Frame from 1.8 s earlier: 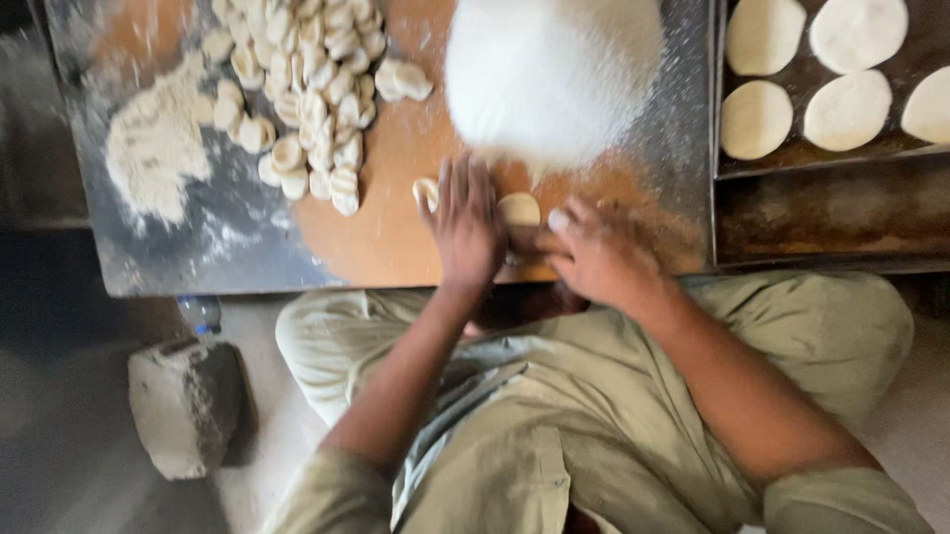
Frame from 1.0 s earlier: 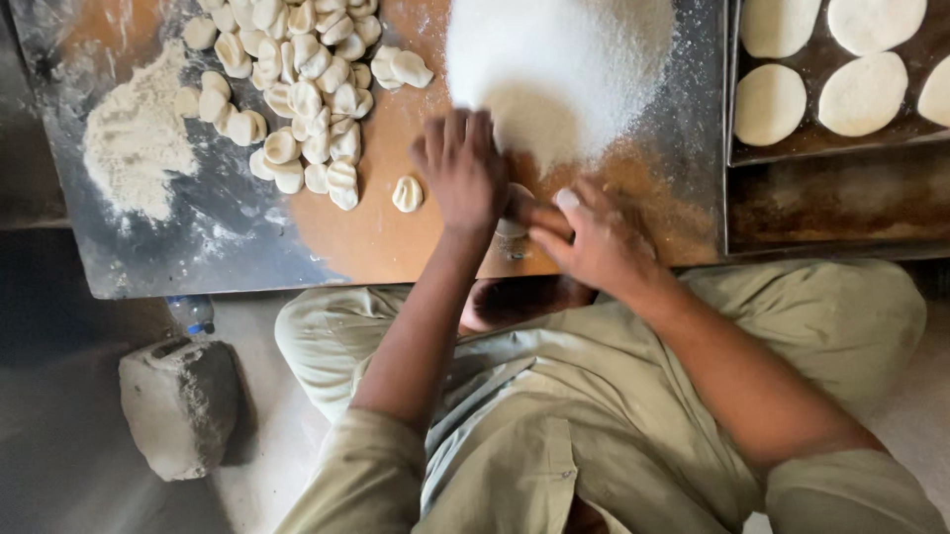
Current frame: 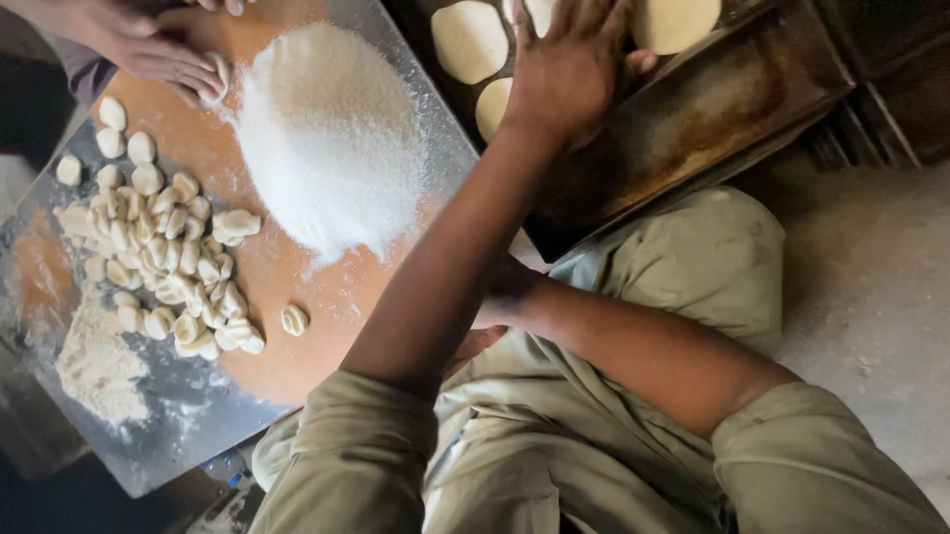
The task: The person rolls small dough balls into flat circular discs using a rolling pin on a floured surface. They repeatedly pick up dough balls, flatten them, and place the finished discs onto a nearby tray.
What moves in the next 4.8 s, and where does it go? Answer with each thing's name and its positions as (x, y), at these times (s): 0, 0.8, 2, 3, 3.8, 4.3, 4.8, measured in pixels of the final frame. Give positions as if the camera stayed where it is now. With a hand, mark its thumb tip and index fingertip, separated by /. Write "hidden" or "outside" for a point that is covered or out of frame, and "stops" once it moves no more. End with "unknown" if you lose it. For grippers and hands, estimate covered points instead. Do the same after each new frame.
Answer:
wooden rolling pin: (393, 298) (383, 287) (379, 292) (373, 291) (415, 331) (399, 335) (381, 315)
dough piece: (294, 319) (274, 324) (362, 321) (338, 325) hidden hidden (367, 43)
dough piece: (239, 328) (239, 328) (239, 328) (239, 328) (239, 328) (271, 323) (305, 317)
left hand: (640, 78)/(610, 6) (296, 323)/(284, 308) (317, 245)/(270, 227) (301, 238)/(292, 235) (422, 42)/(418, 30) (241, 317)/(189, 322) (282, 327)/(278, 313)
right hand: (430, 305)/(413, 274) (417, 306)/(407, 267) (385, 306)/(381, 271) (377, 307)/(377, 272) (438, 335)/(405, 305) (426, 330)/(400, 298) (414, 320)/(394, 286)

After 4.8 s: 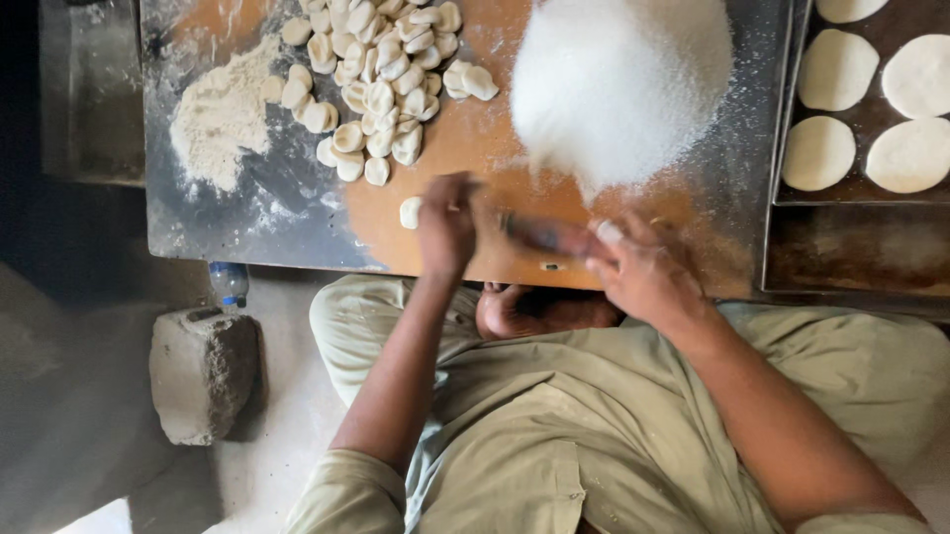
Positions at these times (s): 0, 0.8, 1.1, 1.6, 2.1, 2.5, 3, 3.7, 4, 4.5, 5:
wooden rolling pin: (567, 240) (588, 275) (586, 219) (588, 275) (582, 223) (578, 267) (595, 231) (620, 179) (567, 270) (578, 295) (584, 226)
dough piece: (475, 200) (538, 221) (564, 230) (587, 220) (558, 227) (576, 221) (662, 172) (841, 69) outside stops
dough piece: (411, 212) (411, 212) (411, 212) (411, 212) (411, 212) (411, 212) (411, 212) hidden hidden hidden (569, 218)
left hand: (469, 194)/(475, 179) (582, 254)/(568, 199) (557, 154)/(525, 109) (571, 208)/(575, 194) (556, 133)/(552, 129) (543, 228)/(557, 204) (901, 90)/(875, 63) (453, 243)/(431, 207) (490, 205)/(498, 187) (571, 228)/(584, 192) (553, 149)/(518, 108)
right hand: (597, 263)/(600, 223) (607, 291)/(600, 259) (593, 237)/(613, 201) (614, 290)/(609, 252) (584, 245)/(601, 216) (590, 288)/(591, 250) (620, 285)/(608, 255) (630, 226)/(649, 188) (597, 288)/(596, 249) (615, 297)/(601, 260) (594, 243)/(613, 211)

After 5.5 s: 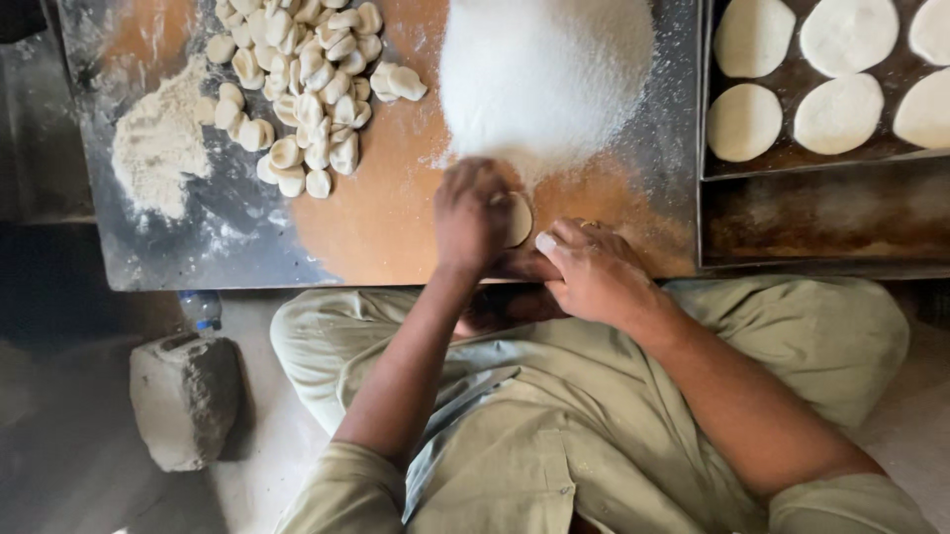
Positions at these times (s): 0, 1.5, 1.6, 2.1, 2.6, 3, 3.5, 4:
wooden rolling pin: (528, 266) hidden hidden (510, 247) (502, 235) (527, 289) (529, 262) (523, 254)
dough piece: (514, 220) hidden hidden hidden hidden hidden outside outside
dough piece: (318, 182) (318, 182) (318, 182) hidden hidden hidden (515, 223) (511, 224)
left hand: (504, 202)/(505, 195) (934, 81)/(907, 33) (889, 118)/(898, 43) (355, 183)/(312, 166) (394, 203)/(394, 193) (493, 233)/(485, 184) (510, 243)/(495, 186) (487, 202)/(489, 176)
right hand: (555, 281)/(549, 249) (548, 300)/(546, 250) (542, 299)/(543, 246) (538, 262)/(540, 223) (532, 260)/(534, 222) (560, 290)/(540, 251) (534, 283)/(535, 242) (535, 268)/(543, 231)

